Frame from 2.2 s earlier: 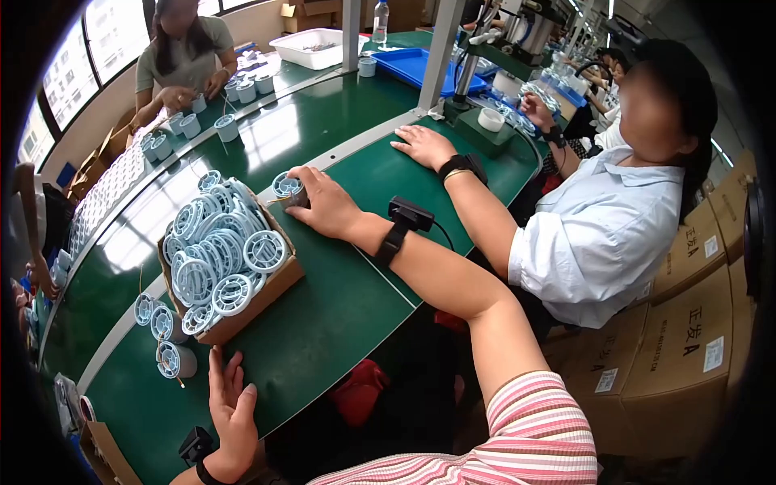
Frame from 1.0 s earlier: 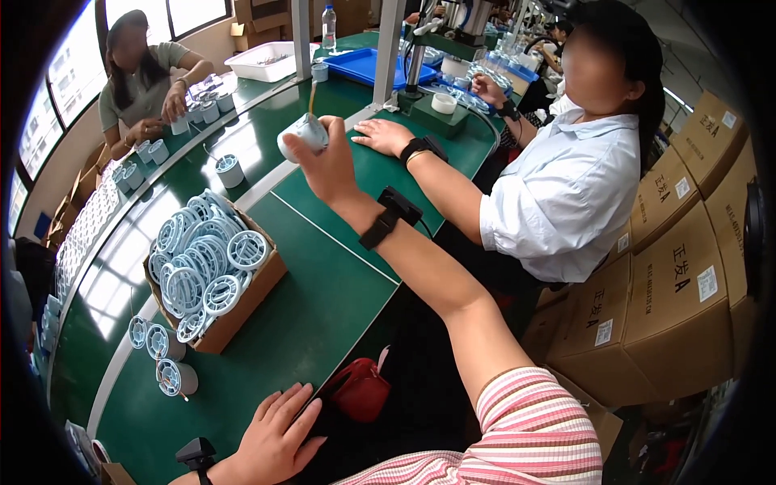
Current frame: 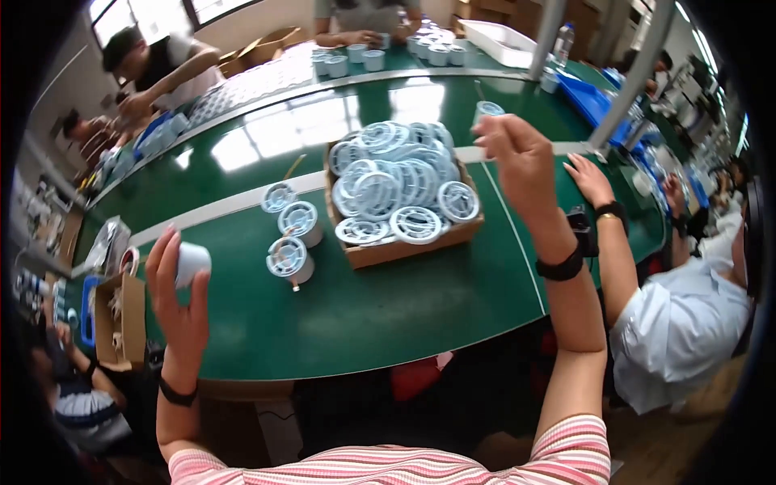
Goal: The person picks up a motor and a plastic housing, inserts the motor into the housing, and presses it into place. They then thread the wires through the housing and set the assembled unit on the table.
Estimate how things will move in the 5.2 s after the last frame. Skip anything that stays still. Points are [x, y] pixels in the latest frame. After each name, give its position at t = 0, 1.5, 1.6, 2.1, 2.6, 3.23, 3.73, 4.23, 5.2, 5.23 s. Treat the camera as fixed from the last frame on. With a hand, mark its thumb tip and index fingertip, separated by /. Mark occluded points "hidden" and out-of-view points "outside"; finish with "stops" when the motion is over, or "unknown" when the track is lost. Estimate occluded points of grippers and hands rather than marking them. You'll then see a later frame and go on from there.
light blue plastic housing with wire: [190, 264] [258, 234] stops
left hand: [203, 271]/[178, 238] [245, 205]/[249, 194] [246, 204]/[251, 193] [248, 197]/[250, 194] [249, 157]/[246, 152] [320, 92]/[293, 62] [321, 84]/[308, 80] [310, 81]/[302, 84] [153, 211]/[173, 212] [155, 209]/[174, 211]
right hand: [486, 121]/[477, 133] [475, 139]/[475, 133] [507, 121]/[508, 114] [495, 130]/[508, 113] unknown

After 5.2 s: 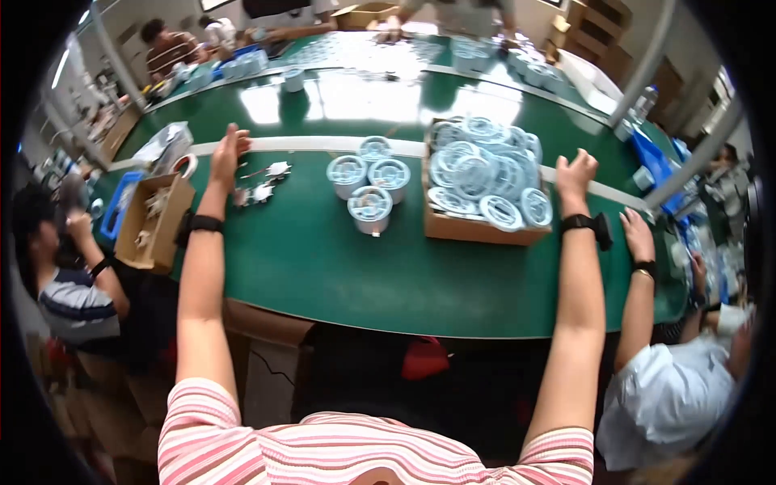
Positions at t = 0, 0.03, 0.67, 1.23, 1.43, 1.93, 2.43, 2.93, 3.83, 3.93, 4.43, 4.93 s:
light blue plastic housing with wire: [370, 209] [370, 209] [370, 209] [370, 209] [370, 209] [374, 215] [379, 236] [377, 237] [382, 245] [389, 246] [397, 244] [411, 271]
left hand: [231, 124]/[248, 132] [233, 123]/[249, 132] [238, 118]/[244, 129] [295, 171]/[306, 162] [359, 236]/[369, 231] [367, 234]/[378, 224] [366, 237]/[371, 228] [369, 236]/[367, 228] [370, 238]/[366, 230] [373, 243]/[368, 235] [380, 244]/[379, 240] [381, 280]/[380, 279]
right hand: [562, 155]/[580, 146] [563, 160]/[580, 150] [562, 156]/[567, 149] [574, 161]/[582, 154] [572, 163]/[579, 152] [567, 172]/[579, 157] [567, 174]/[579, 158] [564, 175]/[575, 159] [560, 176]/[567, 162] [569, 173]/[577, 158] [498, 266]/[504, 242] [409, 304]/[395, 248]

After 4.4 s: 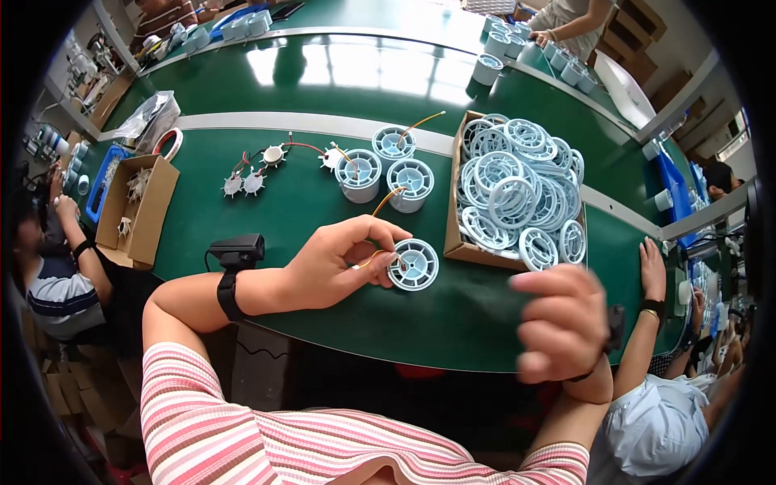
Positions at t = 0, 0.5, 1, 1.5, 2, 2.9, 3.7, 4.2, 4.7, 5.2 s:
light blue plastic housing with wire: [412, 264] [425, 296] [434, 319] [418, 313] [415, 307] [402, 307] [415, 293] [404, 279] [400, 261] [395, 263]
small round motor with white spoked mount: [332, 158] [332, 158] [332, 158] hidden hidden hidden [286, 109] [288, 112] [283, 106] [282, 105]
left hand: [393, 262]/[392, 258] [390, 305]/[390, 305] [373, 309]/[381, 302] [296, 166]/[324, 144] [300, 156]/[306, 152] [299, 150]/[296, 158] [264, 110]/[275, 113] [264, 112]/[277, 106] [260, 113]/[269, 99] [257, 116]/[270, 100]
right hand: [529, 322]/[546, 304] [417, 327]/[411, 272] [418, 333]/[415, 313] [400, 322]/[401, 303] [391, 318]/[395, 282] [384, 314]/[396, 290] [396, 321]/[392, 295] [395, 306]/[395, 290] [402, 291]/[395, 273] [400, 293]/[388, 274]

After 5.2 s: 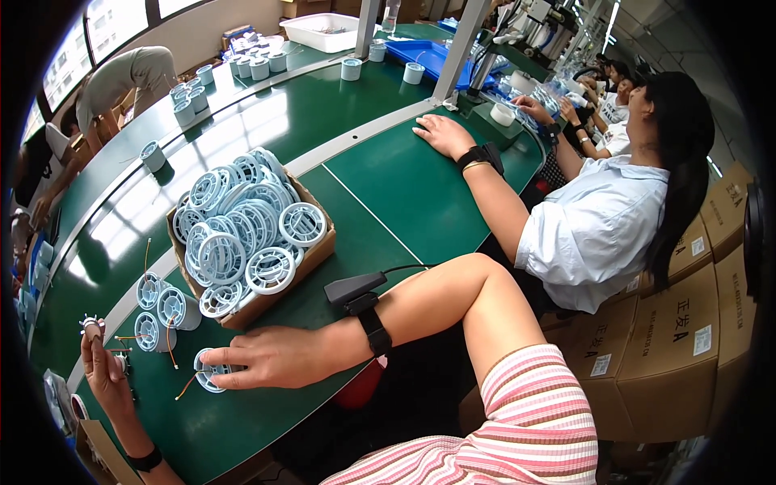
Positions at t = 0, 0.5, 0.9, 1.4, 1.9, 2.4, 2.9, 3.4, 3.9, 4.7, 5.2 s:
light blue plastic housing with wire: [216, 370] [216, 370] [215, 371] [217, 368] [204, 373] [204, 373] [204, 373] [219, 368] [231, 370] [253, 379] [262, 378]
small round motor with white spoked mount: [92, 327] [83, 326] [75, 332] [78, 331] [89, 357] [207, 377] [209, 360] [216, 363] [219, 373] [251, 379] [261, 379]
left hand: [93, 346]/[89, 326] [84, 344]/[81, 322] [80, 351]/[77, 327] [80, 350]/[80, 327] [91, 378]/[90, 353] [208, 385]/[221, 368] [200, 369]/[207, 366] [214, 366]/[212, 367] [242, 388]/[225, 342] [263, 400]/[248, 350] [273, 405]/[265, 367]
right hand: [250, 379]/[221, 380] [247, 374]/[221, 376] [247, 378]/[219, 377] [248, 375]/[219, 375] [256, 385]/[230, 382] [246, 378]/[208, 366] [237, 361]/[208, 353] [245, 363]/[215, 356] [252, 372]/[225, 366] [201, 376]/[174, 336] [178, 393]/[139, 358]

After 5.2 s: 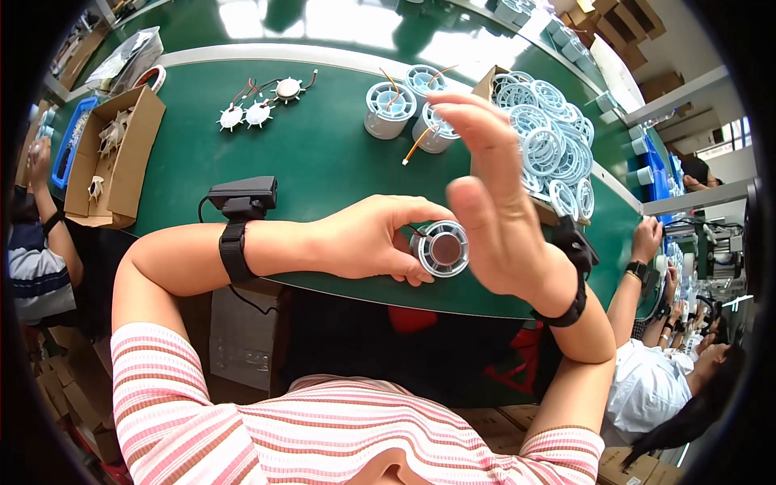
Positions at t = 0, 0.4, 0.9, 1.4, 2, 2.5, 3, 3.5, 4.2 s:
light blue plastic housing with wire: [389, 108] [389, 108] [389, 108] [389, 108] [385, 118] [452, 278] [451, 282] [451, 274] [472, 272]
light blue plastic housing with wire: [441, 249] [452, 238] [447, 238] [466, 269] [592, 240] stops
small round motor with white spoked mount: [446, 250] [451, 252] [447, 251] [474, 270] [602, 242] [605, 239] [605, 239] [605, 239] hidden
small round motor with white spoked mount: [289, 89] [289, 89] [289, 89] [289, 89] [289, 89] [289, 89] [289, 89] [287, 90] [335, 110]
left hand: [413, 275]/[446, 242] [430, 261]/[470, 218] [425, 258]/[467, 223] [428, 273]/[446, 239] [369, 125]/[370, 112] [430, 268]/[436, 257] [410, 249]/[408, 244] [281, 98]/[279, 90] [327, 123]/[349, 62]
right hand: [448, 192]/[441, 118] [438, 260]/[463, 182] [422, 268]/[447, 188] [450, 292]/[457, 252] [582, 246]/[605, 228] [409, 293]/[456, 234] [423, 288]/[435, 265] [423, 275]/[438, 251] [536, 280]/[563, 249]

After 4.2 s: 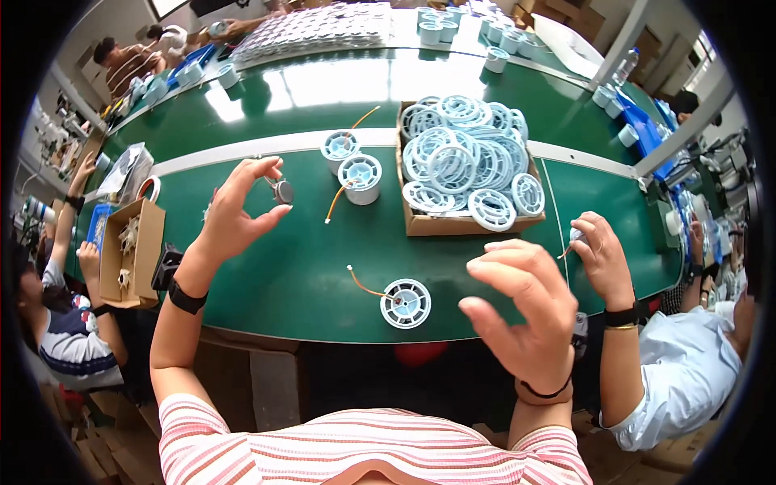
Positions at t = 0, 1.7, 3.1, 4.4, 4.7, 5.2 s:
light blue plastic housing with wire: [405, 303] [405, 303] [405, 303] [412, 286] stops
small round motor with white spoked mount: [283, 192] [307, 181] [307, 181] [279, 216] [377, 328] [434, 344]
light blue plastic housing with wire: [496, 59] [320, 186] [341, 191] stops
light blue plastic housing with wire: [227, 76] [227, 76] [336, 134] [345, 151] stops
left hand: [282, 202]/[279, 151] [280, 162]/[278, 146] [328, 158]/[334, 131] [283, 229]/[279, 216] [374, 336]/[378, 319] [408, 354]/[421, 342]
right hand: [463, 300]/[480, 263] [347, 202]/[300, 169] [476, 294]/[474, 286] [408, 315]/[411, 266] [399, 372]/[396, 319] [433, 365]/[430, 328]

